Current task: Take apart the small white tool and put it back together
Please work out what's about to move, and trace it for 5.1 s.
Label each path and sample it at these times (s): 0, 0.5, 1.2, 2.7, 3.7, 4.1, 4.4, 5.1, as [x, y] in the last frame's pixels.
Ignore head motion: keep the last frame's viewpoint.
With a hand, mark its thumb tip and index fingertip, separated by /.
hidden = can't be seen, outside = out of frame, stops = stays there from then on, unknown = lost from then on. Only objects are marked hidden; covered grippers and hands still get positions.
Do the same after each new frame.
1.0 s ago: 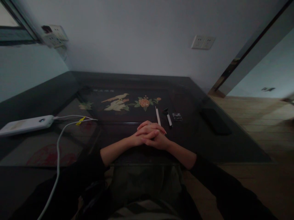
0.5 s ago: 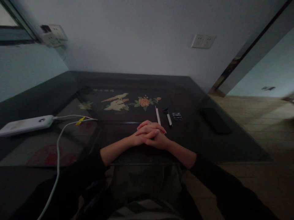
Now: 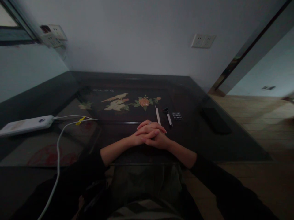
left hand: [158, 139]/[166, 136] [157, 135]/[165, 135] [156, 135]/[163, 135] [159, 132]/[164, 135] [158, 128]/[166, 123] [152, 121]/[157, 115] [145, 112]/[147, 111] [144, 113]/[147, 113]
right hand: [141, 140]/[134, 136] [141, 140]/[134, 136] [141, 140]/[134, 136] [141, 138]/[134, 134] [139, 136]/[134, 127] [148, 125]/[143, 116] [155, 115]/[154, 115] [156, 116]/[157, 113]

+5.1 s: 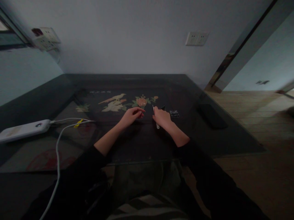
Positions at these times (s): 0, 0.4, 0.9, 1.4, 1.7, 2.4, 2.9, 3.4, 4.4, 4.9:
slim white brush with dark bristles: [156, 117] [152, 115] [145, 115] [127, 109] [126, 114] [127, 118] [129, 119] [129, 119] [128, 119] [127, 117]
white and black razor handle: [164, 109] [164, 109] [164, 109] [164, 109] [164, 109] [163, 114] [144, 118] stops
small razor blade head: [163, 109] [163, 109] [163, 109] [163, 109] [163, 109] [159, 108] [142, 111] stops
left hand: [142, 112]/[145, 112] [144, 115]/[147, 114] [143, 113]/[147, 112] [129, 107]/[129, 107] [128, 112]/[127, 112] [128, 114]/[128, 115] [131, 115]/[130, 116] [130, 116]/[130, 116] [134, 113]/[135, 113] [149, 127]/[150, 123]
right hand: [154, 115]/[155, 112] [151, 114]/[151, 111] [143, 115]/[145, 114] [155, 106]/[156, 108] [163, 112]/[166, 111] [163, 114]/[162, 113] [144, 118]/[144, 118] [142, 117]/[142, 116] [166, 110]/[166, 106] [174, 118]/[172, 111]

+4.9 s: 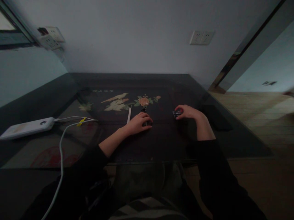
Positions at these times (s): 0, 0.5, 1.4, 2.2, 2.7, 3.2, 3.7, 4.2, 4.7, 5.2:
small clear razor cartridge case: [177, 113] [160, 115] [158, 114] stops
left hand: [151, 127]/[152, 123] [150, 127]/[149, 123] [132, 113]/[129, 113] [132, 114]/[131, 114] [132, 115]/[131, 115] [132, 114]/[130, 114] [124, 103]/[123, 108] [123, 103]/[123, 108] [127, 105]/[126, 109] [127, 105]/[125, 109]
right hand: [177, 119]/[175, 112] [158, 120]/[158, 114] [156, 119]/[155, 113] [156, 119]/[155, 112] [156, 119]/[155, 112] [157, 119]/[155, 113] [174, 100]/[175, 106] [175, 102]/[175, 107] [171, 103]/[171, 108] [175, 103]/[175, 107]

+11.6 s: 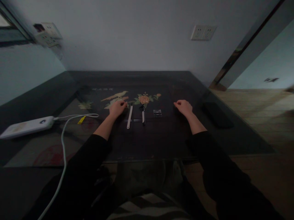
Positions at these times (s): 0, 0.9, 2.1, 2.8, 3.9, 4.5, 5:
white and black razor handle: [143, 116] [143, 116] [143, 116] [143, 115] [147, 107] [154, 102] [153, 104]
small razor blade head: [142, 107] [142, 107] [142, 107] [142, 107] [143, 98] [146, 97] [144, 102]
right hand: [175, 103]/[175, 107] [175, 103]/[175, 107] [161, 101]/[163, 106] [141, 113]/[145, 114] [145, 106]/[148, 109] [153, 104]/[150, 96] [151, 107]/[146, 100]

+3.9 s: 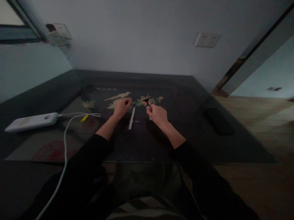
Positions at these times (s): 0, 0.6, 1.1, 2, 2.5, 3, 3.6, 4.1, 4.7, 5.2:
white and black razor handle: [149, 109] [157, 104] [155, 107] [155, 106] [155, 106] [157, 104] [151, 112] [143, 118] stops
right hand: [148, 108]/[150, 111] [156, 106]/[153, 98] [153, 109]/[149, 102] [154, 107]/[149, 101] [155, 107]/[150, 101] [157, 107]/[153, 98] [149, 110]/[147, 109] [142, 115]/[143, 113] [143, 113]/[143, 111] [147, 103]/[146, 106]

